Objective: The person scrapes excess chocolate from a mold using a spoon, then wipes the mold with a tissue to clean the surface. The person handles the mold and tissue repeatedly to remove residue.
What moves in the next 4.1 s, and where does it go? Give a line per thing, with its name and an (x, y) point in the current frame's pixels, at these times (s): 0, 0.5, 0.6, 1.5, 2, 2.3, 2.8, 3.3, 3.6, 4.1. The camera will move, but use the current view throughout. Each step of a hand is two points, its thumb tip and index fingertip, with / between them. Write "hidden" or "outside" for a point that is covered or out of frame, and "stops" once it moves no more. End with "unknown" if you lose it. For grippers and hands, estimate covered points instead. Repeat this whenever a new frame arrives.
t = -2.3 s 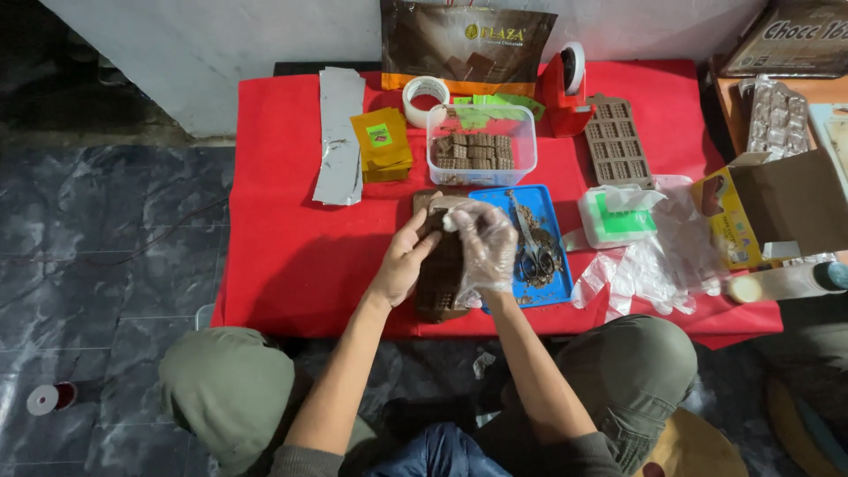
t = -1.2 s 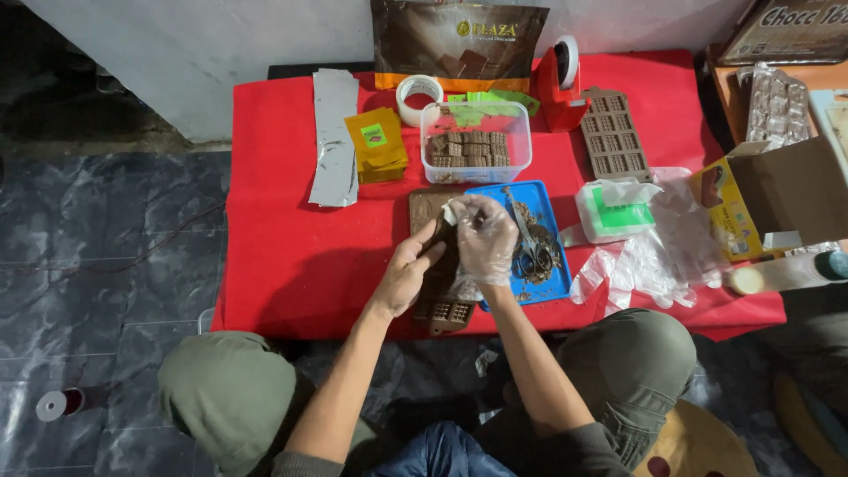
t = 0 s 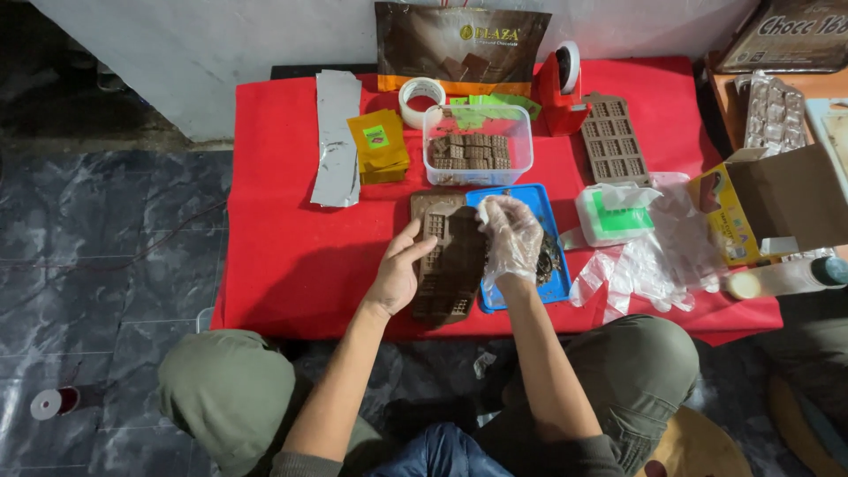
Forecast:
brown silicone chocolate mold: (450, 258) (440, 269) stops
small white tissue wad: (484, 211) (439, 223) (439, 222) (435, 221) (437, 219) (441, 216) (440, 223) (437, 218) (434, 225) (443, 219)
left hand: (437, 234)/(420, 219) (419, 229)/(416, 218) (410, 225)/(419, 217) (434, 224)/(441, 210) (439, 216)/(434, 207) (437, 220)/(431, 214) (438, 233)/(433, 219) (435, 225)/(432, 210) (430, 232)/(422, 218) (433, 235)/(430, 220)
right hand: (488, 200)/(490, 196) (433, 221)/(442, 210) (432, 221)/(440, 211) (430, 220)/(433, 215) (430, 217)/(434, 214) (441, 219)/(444, 213) (438, 221)/(442, 216) (436, 216)/(438, 216) (430, 221)/(435, 218) (441, 216)/(444, 213)

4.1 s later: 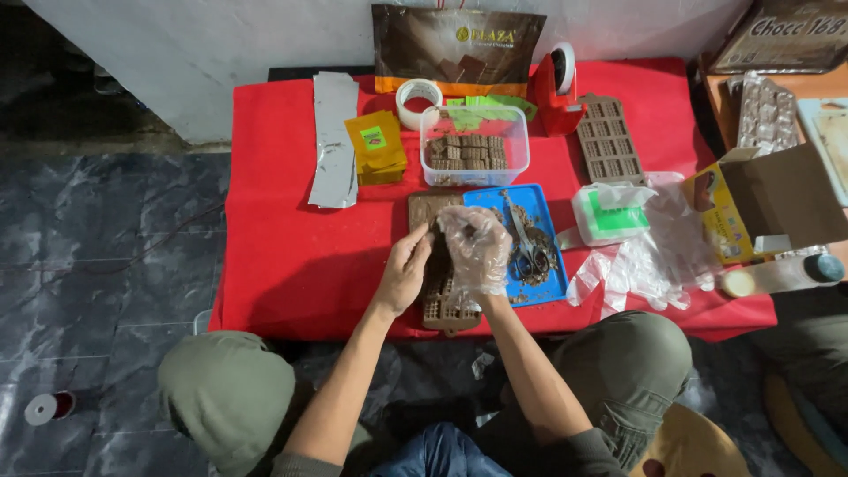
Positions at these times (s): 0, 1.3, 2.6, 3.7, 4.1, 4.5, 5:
brown silicone chocolate mold: (441, 272) (448, 258) (442, 262) (434, 256) stops
small white tissue wad: (441, 217) (478, 208) (439, 217) (440, 213) (428, 221) stops
left hand: (431, 234)/(429, 219) (432, 220)/(436, 199) (414, 219)/(429, 219) (419, 221)/(439, 225) (411, 220)/(431, 224) (416, 217)/(436, 216) (419, 212)/(437, 232)
right hand: (440, 215)/(443, 211) (474, 200)/(478, 197) (446, 209)/(448, 198) (436, 213)/(440, 215) (425, 228)/(425, 226) (429, 220)/(432, 223) (435, 214)/(439, 216)

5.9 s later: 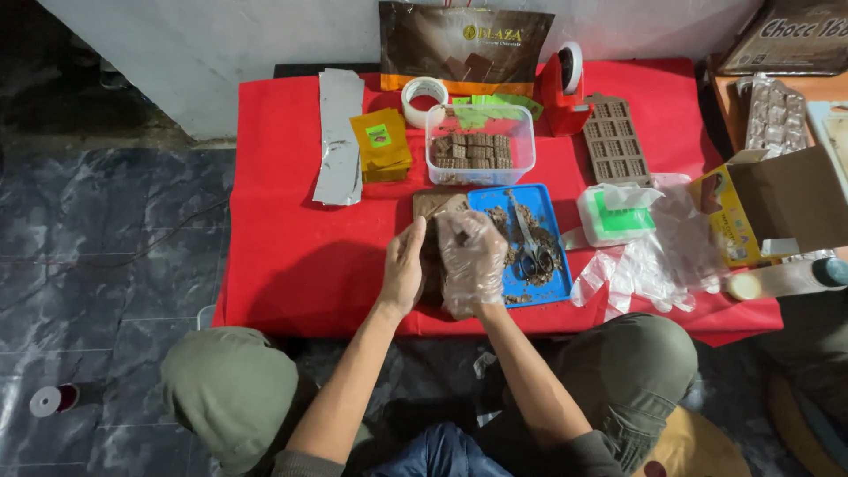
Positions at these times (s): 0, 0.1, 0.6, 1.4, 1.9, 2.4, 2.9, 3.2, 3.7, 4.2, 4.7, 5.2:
brown silicone chocolate mold: (435, 257) (449, 266) (452, 257) (438, 260) (441, 260) (443, 260) (437, 259) (443, 260) stops
small white tissue wad: (443, 216) (457, 210) (458, 203) (436, 221) (442, 216) (452, 211) (444, 217) (452, 211) (437, 223) (452, 213) stops
left hand: (425, 216)/(446, 223) (432, 214)/(447, 220) (418, 222)/(442, 226) (423, 220)/(427, 225) (433, 216)/(436, 222) (431, 227)/(428, 233) (430, 219)/(428, 225) (433, 222)/(428, 228) (438, 224)/(435, 223) (434, 221)/(437, 225) (433, 227)/(445, 236) (442, 217)/(444, 224)
right hand: (438, 218)/(442, 220) (445, 214)/(449, 216) (454, 208)/(458, 204) (441, 219)/(444, 212) (445, 216)/(458, 221) (453, 212)/(466, 222) (445, 218)/(458, 227) (455, 213)/(468, 223) (443, 218)/(458, 231) (459, 218)/(471, 232) stops

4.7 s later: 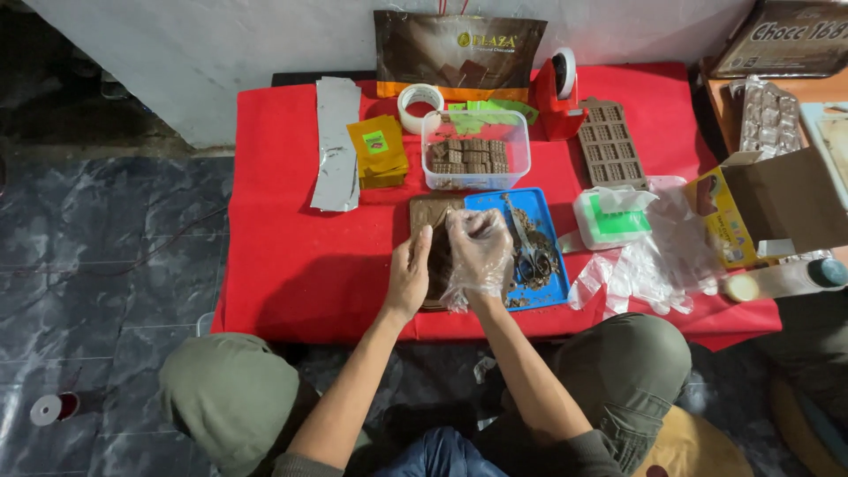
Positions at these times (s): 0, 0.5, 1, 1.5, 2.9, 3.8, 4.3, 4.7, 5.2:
small white tissue wad: (452, 215) (448, 216) (454, 211) (446, 216) (435, 231) (465, 219) (450, 225) (438, 230) (429, 233)
left hand: (428, 229)/(441, 238) (437, 220)/(439, 226) (434, 220)/(440, 220) (436, 218)/(436, 229) (424, 225)/(433, 221) (410, 229)/(421, 218) (420, 224)/(422, 233) (425, 226)/(415, 214) (421, 225)/(410, 212)
right hand: (452, 212)/(467, 229) (450, 216)/(465, 229) (454, 212)/(470, 226) (446, 220)/(462, 233) (435, 233)/(452, 246) (463, 211)/(481, 218) (446, 228)/(457, 216) (429, 231)/(442, 221) (433, 236)/(444, 236)

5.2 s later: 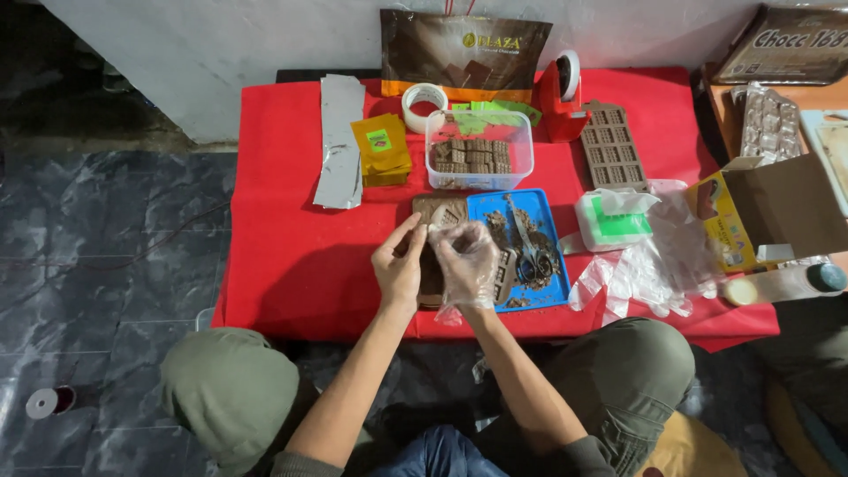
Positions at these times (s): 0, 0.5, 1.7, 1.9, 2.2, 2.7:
small white tissue wad: (433, 232) (442, 213) (471, 221) (462, 222) stops
left hand: (425, 224)/(414, 211) (432, 229)/(428, 217) (435, 199)/(452, 201) (434, 208)/(454, 216) (434, 196)/(441, 212) (444, 196)/(443, 211)
right hand: (437, 235)/(448, 236) (445, 217)/(458, 220) (464, 225)/(477, 205) (459, 224)/(468, 214) (455, 224)/(463, 219) (450, 226)/(456, 223)

